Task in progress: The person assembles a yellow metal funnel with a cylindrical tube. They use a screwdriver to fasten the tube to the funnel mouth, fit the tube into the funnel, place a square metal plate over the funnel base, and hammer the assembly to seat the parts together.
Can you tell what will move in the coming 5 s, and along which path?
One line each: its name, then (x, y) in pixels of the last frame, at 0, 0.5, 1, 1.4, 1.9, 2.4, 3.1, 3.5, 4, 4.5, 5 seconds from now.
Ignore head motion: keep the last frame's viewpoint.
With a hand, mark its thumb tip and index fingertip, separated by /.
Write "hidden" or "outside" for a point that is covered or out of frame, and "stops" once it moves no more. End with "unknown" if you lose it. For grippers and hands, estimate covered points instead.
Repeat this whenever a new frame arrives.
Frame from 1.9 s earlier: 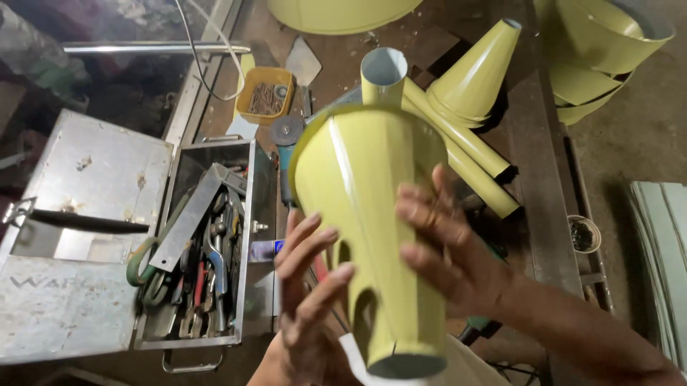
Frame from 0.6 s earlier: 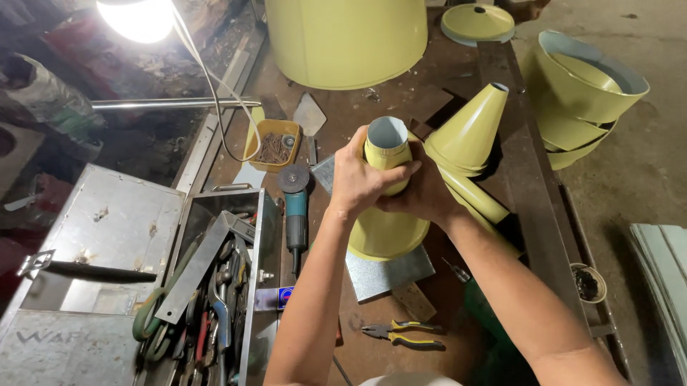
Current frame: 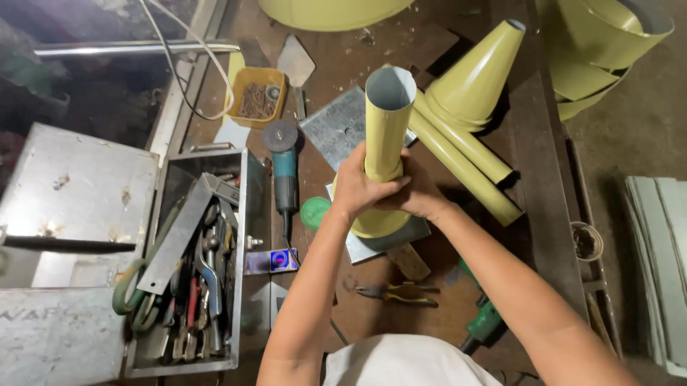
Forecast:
yellow metal funnel cone: (376, 212) (370, 218) (369, 202) (376, 200) (379, 203) (391, 189) (386, 198) (382, 208) (379, 217) stops
yellow metal tube: (386, 127) (386, 127) (386, 127) (386, 127) (386, 127) (388, 88) (364, 150) (352, 180) (381, 145) stops
left hand: (406, 181)/(388, 147) (399, 215)/(379, 178) (390, 219)/(347, 215) (395, 222)/(347, 204) (401, 217)/(379, 178) (399, 198)/(382, 161) (392, 214)/(376, 173) (382, 219)/(370, 191) (378, 203)/(334, 158) (367, 276)/(367, 251) (381, 244)/(355, 228)
right hand: (373, 204)/(385, 154) (375, 230)/(384, 192) (372, 224)/(384, 186) (376, 221)/(384, 181) (396, 219)/(404, 191) (425, 228)/(422, 227) (378, 229)/(393, 174) (376, 226)/(389, 189) (470, 273)/(475, 262) (414, 267)/(399, 249) (406, 250)/(411, 228)

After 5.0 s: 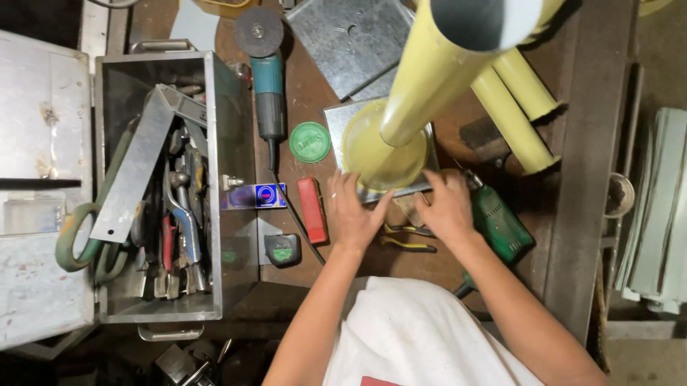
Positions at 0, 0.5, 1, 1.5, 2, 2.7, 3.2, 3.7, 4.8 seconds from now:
yellow metal funnel cone: (383, 150) (375, 132) (388, 167) (389, 147) (391, 148) (398, 158) (393, 162) (394, 156) (368, 152)
yellow metal tube: (440, 64) (453, 87) (405, 77) (383, 81) (399, 56) (422, 69) (434, 87) (433, 90) (465, 91)
green electric drill: (500, 227) (500, 227) (500, 227) (500, 227) (491, 220) (496, 220) (503, 224) (551, 264) (426, 195)
left hand: (392, 193)/(361, 171) (420, 141)/(383, 107) (423, 133)/(399, 111) (409, 130)/(389, 115) (412, 121)/(391, 113) (422, 129)/(404, 118) (430, 134)/(406, 100) (426, 126)/(406, 107) (415, 160)/(407, 131)
right hand: (418, 196)/(426, 170) (404, 165)/(408, 144) (390, 175)/(410, 133) (401, 188)/(418, 144) (487, 236)/(507, 223) (493, 230)/(508, 232) (497, 234)/(504, 226) (565, 280)/(561, 239) (445, 233)/(464, 203)

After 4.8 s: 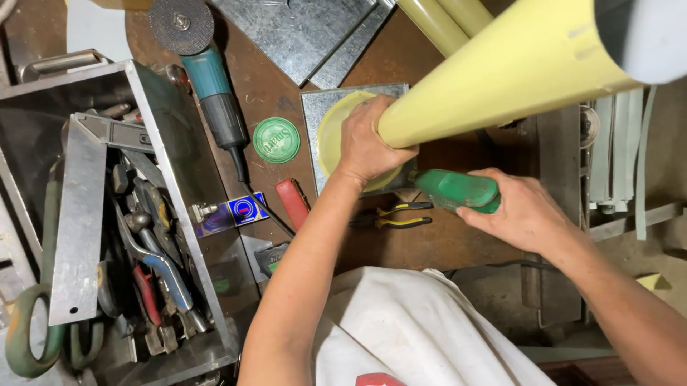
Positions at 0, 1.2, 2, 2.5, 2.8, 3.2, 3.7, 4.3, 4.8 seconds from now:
yellow metal funnel cone: (349, 134) (379, 96) (392, 80) (331, 128) (353, 140) (351, 145) (353, 142) (364, 126) (372, 104)
yellow metal tube: (515, 70) (348, 178) (368, 159) (394, 150) (474, 116) (493, 92) (496, 99) (303, 214) (366, 187)
green electric drill: (456, 191) (484, 175) (488, 175) (475, 169) (494, 177) stops
left hand: (415, 140)/(401, 109) (400, 133)/(370, 87) (396, 131)/(394, 102) (369, 176)/(324, 138) (346, 193)/(299, 152) (343, 200)/(307, 148) (351, 198)/(306, 147) (386, 148)/(361, 110) (384, 128)/(365, 98)
right hand: (463, 213)/(473, 174) (486, 196)/(497, 171) (495, 183)/(491, 177) (453, 188)/(474, 162) (387, 187)/(397, 143) (379, 191)/(394, 138) (377, 191)/(392, 143) (371, 186)/(395, 127) (456, 187)/(482, 172)

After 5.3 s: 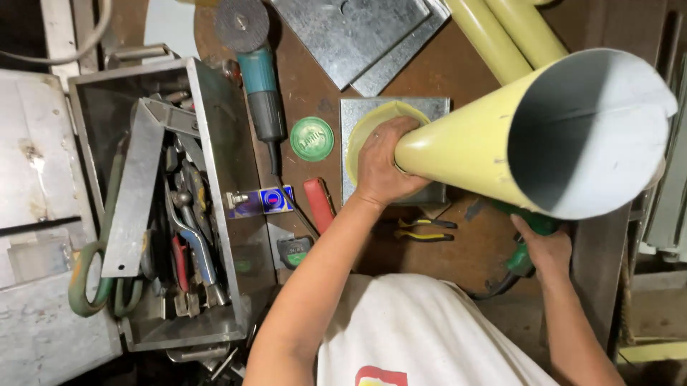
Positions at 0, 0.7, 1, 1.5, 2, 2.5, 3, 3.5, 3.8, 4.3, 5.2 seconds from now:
yellow metal funnel cone: (381, 139) (363, 153) (368, 149) (423, 142) (417, 142) (372, 154) (363, 156) (368, 158) (367, 166) (356, 169) (356, 167)
yellow metal tube: (515, 145) (507, 138) (517, 154) (369, 210) (361, 215) (532, 168) (529, 159) (540, 159) (533, 145) (504, 142) (503, 141)
green electric drill: (526, 223) (511, 222) (513, 231) (519, 217) (516, 216) (469, 234) (457, 226) (454, 224) (450, 226) (444, 223) (453, 223)
left hand: (433, 164)/(416, 126) (426, 166)/(406, 130) (426, 169)/(407, 133) (430, 165)/(426, 134) (422, 168)/(407, 134) (424, 170)/(405, 136) (427, 174)/(404, 138) (425, 175)/(405, 141) stops
right hand: (516, 216)/(546, 217) (511, 231)/(514, 216) (515, 232)/(514, 220) (520, 230)/(519, 215) (508, 236)/(516, 215) (472, 257)/(491, 211) (464, 252)/(479, 215) (459, 246)/(473, 213) (453, 248)/(464, 220) (450, 245)/(459, 219) (463, 248)/(474, 217)

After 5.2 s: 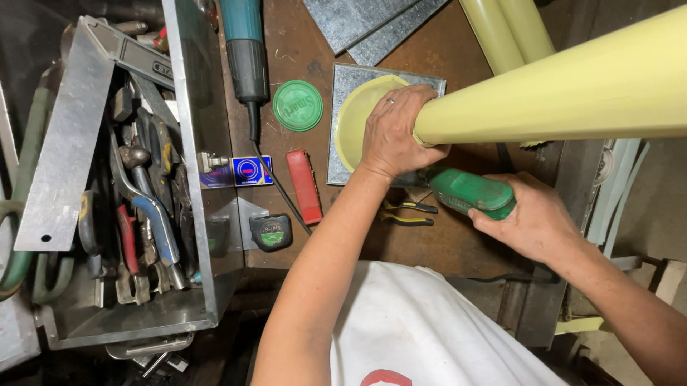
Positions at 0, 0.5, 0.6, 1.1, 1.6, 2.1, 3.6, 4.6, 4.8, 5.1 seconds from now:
yellow metal funnel cone: (370, 120) (370, 121) (370, 120) (369, 121) (368, 120) (372, 119) (372, 116) (423, 133) (441, 131) (445, 135)
yellow metal tube: (553, 96) (553, 96) (552, 95) (550, 94) (549, 96) (549, 123) (546, 134) (496, 42) (414, 16) (369, 40)
green electric drill: (467, 191) (468, 190) (470, 190) (467, 190) (467, 190) (461, 191) (462, 184) (520, 189) (510, 182) (487, 179)
left hand: (445, 136)/(433, 95) (444, 135)/(433, 95) (444, 135)/(433, 95) (444, 134)/(432, 95) (444, 135)/(432, 94) (451, 139)/(440, 99) (451, 135)/(438, 99) (466, 132)/(449, 82) (454, 121)/(433, 88) (444, 122)/(427, 84)
right hand: (476, 217)/(484, 186) (477, 215)/(483, 184) (477, 216)/(485, 185) (476, 216)/(484, 185) (476, 215)/(484, 185) (468, 216)/(478, 177) (470, 214)/(472, 182) (534, 186)/(513, 181) (517, 180)/(494, 174) (484, 190)/(478, 205)

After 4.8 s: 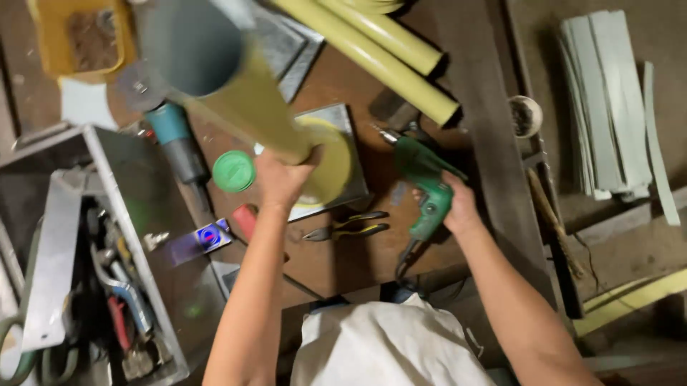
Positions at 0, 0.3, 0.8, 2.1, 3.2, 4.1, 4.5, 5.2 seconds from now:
yellow metal funnel cone: (319, 161) (323, 162) (315, 161) (311, 157) (339, 165) (286, 163) (301, 165) (390, 164)
yellow metal tube: (247, 96) (196, 131) (215, 145) (209, 155) (170, 185) (184, 198) (179, 195) (115, 238)
square metal plate: (313, 163) (312, 167) (300, 169) (295, 164) (381, 155) (344, 142) (358, 146) (429, 155)
left hand: (321, 150)/(299, 132) (311, 155)/(286, 133) (295, 155)/(275, 130) (285, 159)/(269, 134) (261, 160)/(274, 150) (232, 170)/(252, 152) (238, 168)/(257, 151) (300, 174)/(299, 147)
right hand: (447, 171)/(428, 173) (437, 189)/(443, 204) (498, 127)/(496, 122) (515, 131)/(509, 128) (454, 190)/(450, 186) (418, 214)/(414, 204) (435, 214)/(430, 206) (519, 181)/(478, 170)

